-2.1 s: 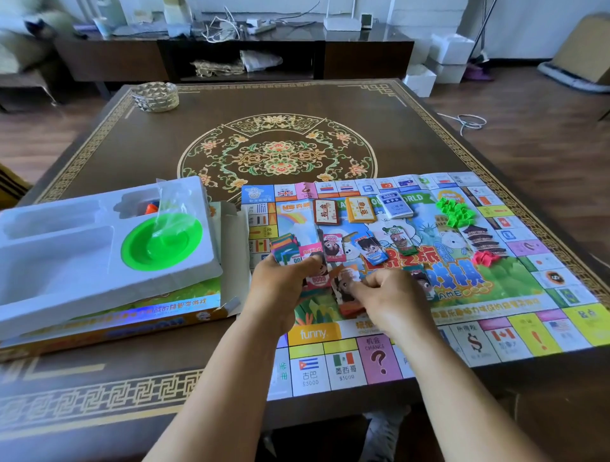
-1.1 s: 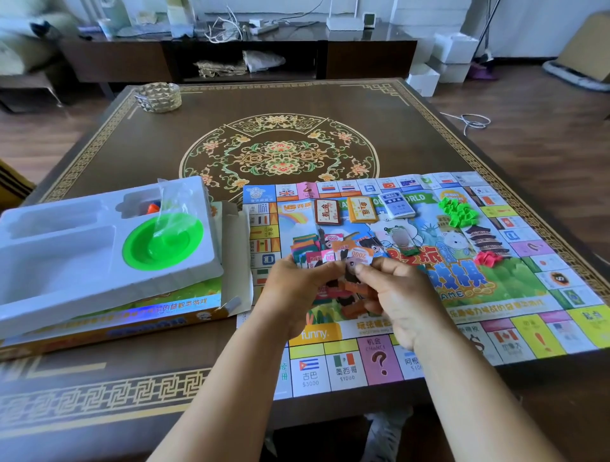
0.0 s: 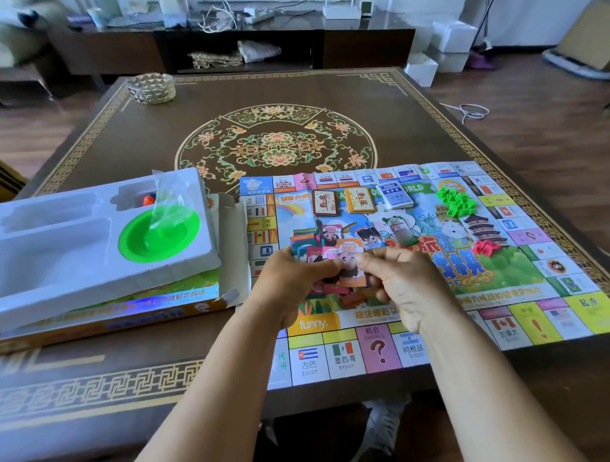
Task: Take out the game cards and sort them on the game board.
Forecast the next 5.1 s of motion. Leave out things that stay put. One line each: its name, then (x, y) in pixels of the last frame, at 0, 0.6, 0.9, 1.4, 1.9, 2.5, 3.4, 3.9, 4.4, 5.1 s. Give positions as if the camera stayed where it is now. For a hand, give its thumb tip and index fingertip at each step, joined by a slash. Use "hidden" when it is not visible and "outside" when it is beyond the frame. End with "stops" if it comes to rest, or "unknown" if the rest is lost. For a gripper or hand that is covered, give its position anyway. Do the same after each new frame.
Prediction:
stack of colorful game cards: (311, 251) (303, 251) (307, 245) (309, 244) (304, 243) (298, 245) (318, 239) (330, 240) (338, 240) (307, 240)
orange game card: (351, 263) (346, 283) (351, 293) stops
pink game card: hidden (320, 261) (333, 256) (344, 257) (337, 250) (332, 239) (335, 229) stops
teal game card: hidden hidden hidden hidden hidden (311, 256) (356, 250) (369, 254) (375, 257) (428, 244)
left hand: (347, 264)/(338, 254) (331, 251)/(318, 245) (342, 251)/(340, 248) (337, 253)/(338, 249) (328, 247)/(329, 247) (313, 258)/(314, 244) (346, 251)/(344, 246) (360, 252)/(355, 247) (366, 252)/(361, 246) (337, 250)/(331, 247)
right hand: (353, 256)/(359, 262) (348, 266)/(360, 267) (338, 256)/(340, 267) (348, 257)/(353, 261) (340, 248)/(348, 254) (342, 232)/(349, 235) (352, 243)/(359, 259) (368, 246)/(372, 254) (380, 252)/(381, 260) (434, 236)/(433, 243)

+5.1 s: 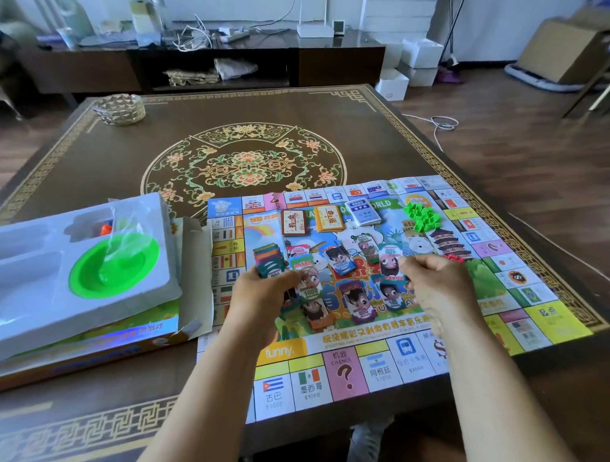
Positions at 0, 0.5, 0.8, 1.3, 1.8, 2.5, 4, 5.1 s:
stack of colorful game cards: (273, 264) (299, 266) (309, 265) (312, 255) (306, 254) (290, 254) (308, 262) (320, 266)
teal game card: (392, 263) (384, 286) (384, 286) (384, 287) (385, 288) hidden hidden hidden
green game card: (306, 273) (332, 284) (344, 284) (357, 262) (367, 245) hidden (372, 246) (372, 246)
teal game card: hidden hidden hidden hidden hidden hidden (340, 275) (347, 287)
left hand: (303, 273)/(297, 270) (329, 280)/(321, 274) (341, 277)/(333, 273) (342, 262)/(335, 259) (333, 260)/(325, 255) (317, 260)/(310, 258) (333, 272)/(331, 269) (348, 278)/(343, 273)
right hand: (398, 254)/(398, 261) (389, 275)/(390, 284) (357, 267)/(365, 279) (363, 254)/(367, 258) (371, 236)/(380, 242) (333, 248)/(344, 255) (343, 277)/(348, 285) (354, 276)/(362, 283)

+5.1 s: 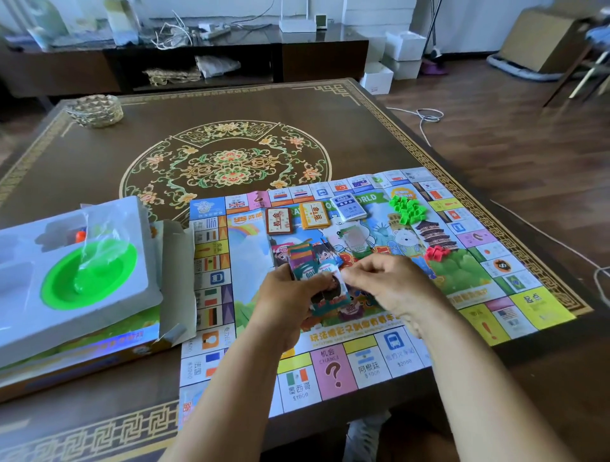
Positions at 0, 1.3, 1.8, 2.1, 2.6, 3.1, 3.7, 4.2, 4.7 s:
stack of colorful game cards: (305, 264) (316, 264) (318, 259) (313, 257) (315, 259) (321, 260) (317, 258) (312, 257) (308, 258)
teal game card: (333, 284) (372, 283) hidden hidden hidden hidden hidden hidden hidden
teal game card: hidden hidden (337, 275) (344, 273) (347, 271) (377, 277) hidden hidden hidden
purple game card: hidden hidden hidden hidden hidden hidden (331, 267) (340, 271) (343, 269)
left hand: (334, 275)/(328, 270) (341, 266)/(335, 266) (337, 272)/(336, 267) (333, 265)/(331, 264) (340, 268)/(336, 265) (342, 266)/(334, 263) (342, 262)/(340, 265) (328, 260)/(331, 263) (327, 271)/(327, 264)
right hand: (339, 272)/(347, 279) (366, 275)/(390, 289) (341, 275)/(347, 281) (345, 269)/(352, 275) (349, 262)/(356, 269) (378, 266)/(384, 274) (337, 268)/(340, 277) (338, 261)/(343, 267) (337, 260)/(344, 267)

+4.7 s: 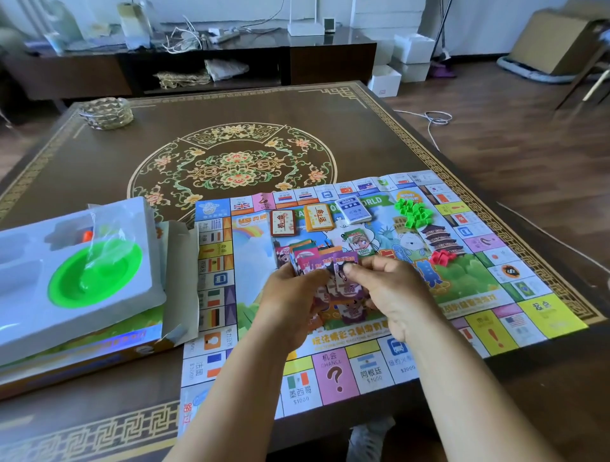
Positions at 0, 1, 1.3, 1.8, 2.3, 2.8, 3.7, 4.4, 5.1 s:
stack of colorful game cards: (311, 260) (295, 263) (279, 261) (282, 261) (273, 264) (254, 264) (253, 269) (280, 266) (287, 265)
purple game card: (346, 272) (327, 274) (349, 277) (343, 303) stops
orange game card: hidden hidden (307, 266) (312, 269) (313, 270) (298, 276) (310, 313) stops
purple game card: hidden hidden hidden hidden hidden hidden (281, 282) (313, 277) (320, 277)
left hand: (330, 274)/(330, 267) (320, 277)/(318, 270) (307, 274)/(302, 266) (310, 273)/(306, 266) (298, 278)/(296, 268) (283, 272)/(277, 262) (288, 276)/(284, 269) (304, 276)/(304, 268) (308, 272)/(310, 269)
right hand: (340, 263)/(347, 270) (327, 271)/(329, 287) (349, 273)/(359, 290) (324, 266)/(338, 280) (307, 268)/(315, 283) (286, 277)/(297, 288) (283, 281)/(286, 289) (315, 274)/(321, 284) (319, 277)/(328, 285)

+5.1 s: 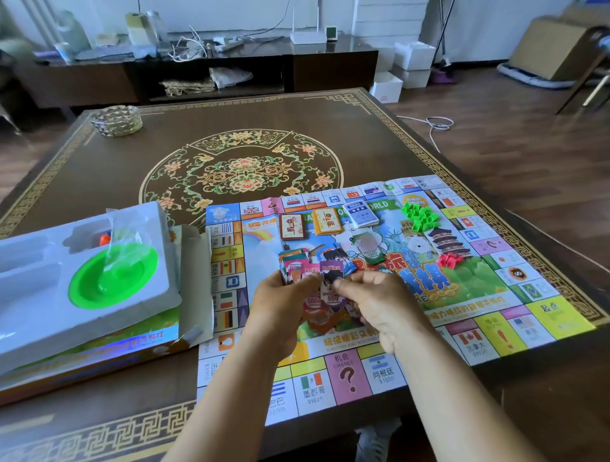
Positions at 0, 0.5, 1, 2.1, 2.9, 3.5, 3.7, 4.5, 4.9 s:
stack of colorful game cards: (299, 268) (284, 265) (290, 266) (253, 263) (264, 268) (276, 269) (277, 269) (280, 265) (299, 268)
purple game card: (332, 279) (363, 267) (350, 298) hidden hidden hidden hidden hidden hidden
orange game card: hidden hidden hidden (279, 277) (313, 304) (322, 316) stops
purple game card: hidden hidden hidden hidden hidden (305, 280) (310, 264) (314, 267) (332, 272)
left hand: (320, 275)/(322, 272) (300, 270)/(301, 268) (307, 279)/(314, 273) (282, 268)/(276, 264) (287, 267)/(285, 268) (303, 277)/(301, 273) (298, 269)/(301, 270) (308, 272)/(303, 267) (328, 280)/(322, 273)
right hand: (330, 279)/(340, 287) (361, 263)/(371, 268) (355, 286)/(365, 287) (308, 258)/(315, 259) (319, 293)/(327, 307) (305, 278)/(308, 288) (319, 258)/(321, 262) (324, 259)/(323, 264) (333, 266)/(336, 277)

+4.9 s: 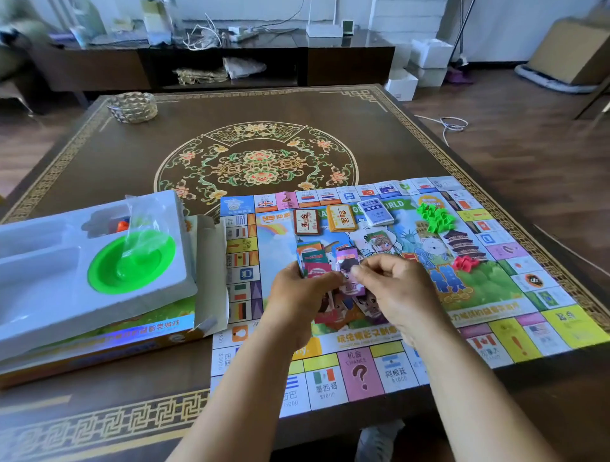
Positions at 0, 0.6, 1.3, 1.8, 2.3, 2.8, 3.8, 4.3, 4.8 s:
stack of colorful game cards: (315, 264) (311, 268) (315, 262) (313, 260) (302, 255) (290, 256) (274, 259) (270, 254) (271, 252)
purple game card: (350, 270) (368, 301) hidden hidden hidden hidden hidden hidden hidden
pink game card: hidden hidden (330, 280) (343, 277) (332, 269) (321, 270) (315, 262) hidden hidden
pink game card: hidden hidden hidden hidden hidden hidden (292, 273) (300, 268) (303, 266)
left hand: (344, 277)/(338, 270) (323, 269)/(329, 269) (335, 275)/(336, 270) (331, 274)/(335, 266) (319, 267)/(327, 259) (309, 263)/(313, 259) (293, 263)/(292, 258) (299, 264)/(294, 258) (297, 263)/(296, 254)
right hand: (350, 264)/(354, 275) (372, 289)/(383, 289) (336, 273)/(341, 280) (342, 267)/(347, 280) (330, 264)/(339, 268) (314, 261)/(325, 267) (326, 256)/(328, 263) (298, 250)/(304, 262) (303, 260)/(311, 269)

